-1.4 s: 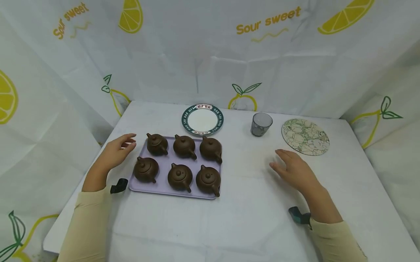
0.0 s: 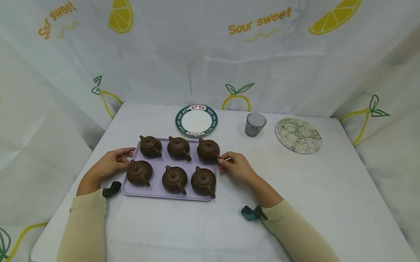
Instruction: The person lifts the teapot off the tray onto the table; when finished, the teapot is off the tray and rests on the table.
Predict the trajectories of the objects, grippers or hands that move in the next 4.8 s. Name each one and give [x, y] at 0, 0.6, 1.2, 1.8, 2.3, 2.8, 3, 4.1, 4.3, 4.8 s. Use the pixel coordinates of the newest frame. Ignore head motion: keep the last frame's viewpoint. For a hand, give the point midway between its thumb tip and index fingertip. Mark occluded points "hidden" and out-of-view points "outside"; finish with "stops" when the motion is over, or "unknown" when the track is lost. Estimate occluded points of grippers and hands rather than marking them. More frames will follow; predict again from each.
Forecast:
brown clay teapot: [208, 150] [228, 149] [232, 151] stops
brown clay teapot: [203, 180] [203, 180] [203, 180] [203, 180] [203, 181] [204, 179] [209, 174] [256, 149] [258, 150] [259, 152]
right hand: [224, 162] [243, 162] [249, 163] [224, 186] [218, 198] [221, 195] [226, 190] [273, 162] stops

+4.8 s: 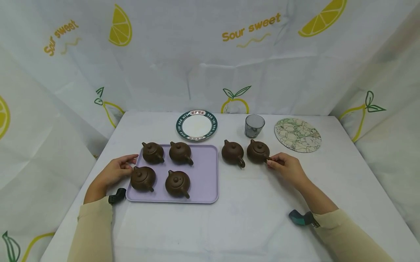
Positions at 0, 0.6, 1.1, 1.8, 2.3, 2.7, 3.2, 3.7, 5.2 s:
brown clay teapot: [177, 183] [177, 183] [177, 183] [177, 183] [177, 183] [177, 183] [180, 179] [206, 166] [287, 153]
right hand: [274, 163] [275, 161] [251, 157] [198, 193] [194, 190] [193, 188] [197, 183] [224, 172] [306, 161]

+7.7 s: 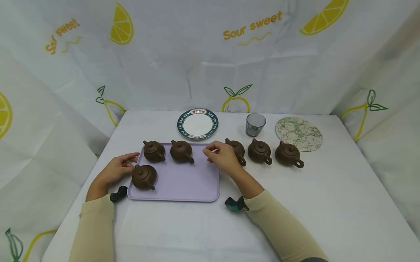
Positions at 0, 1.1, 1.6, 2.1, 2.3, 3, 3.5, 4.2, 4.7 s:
brown clay teapot: [181, 151] [187, 155] [206, 161] [222, 170] [227, 172] [233, 183] [233, 184] [229, 186] [229, 186]
right hand: [210, 151] [202, 164] [223, 174] [241, 184] [246, 186] [254, 196] [253, 197] [243, 182] [196, 188]

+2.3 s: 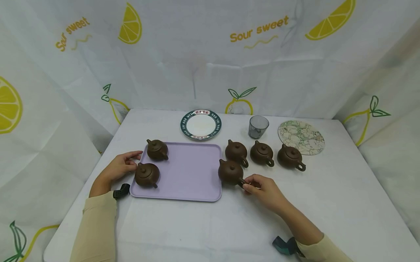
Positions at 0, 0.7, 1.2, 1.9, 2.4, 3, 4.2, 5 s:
brown clay teapot: [230, 172] [236, 183] stops
brown clay teapot: [146, 175] [146, 175] [146, 175] [146, 175] [146, 175] [146, 175] [156, 175] [201, 163]
right hand: [248, 187] [256, 197] [255, 198] [246, 183] [199, 187] [161, 186] [173, 179] [220, 174]

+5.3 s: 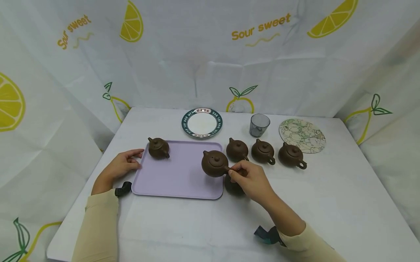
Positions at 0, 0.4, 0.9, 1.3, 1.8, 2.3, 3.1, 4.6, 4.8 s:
brown clay teapot: [215, 163] [231, 163] [250, 168] [261, 173] [265, 180] stops
right hand: [234, 173] [252, 173] [273, 178] [283, 184] [286, 190] [285, 192] [254, 166] [168, 156] [170, 156]

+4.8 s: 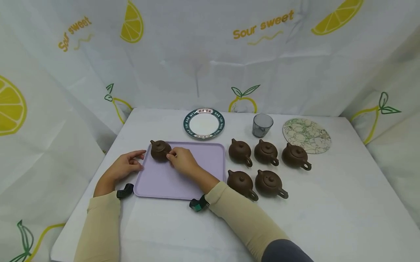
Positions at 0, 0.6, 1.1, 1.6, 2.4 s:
brown clay teapot: [161, 151] [170, 147] [202, 153] [236, 153] [279, 166]
right hand: [172, 157] [184, 155] [219, 160] [254, 163] [299, 176]

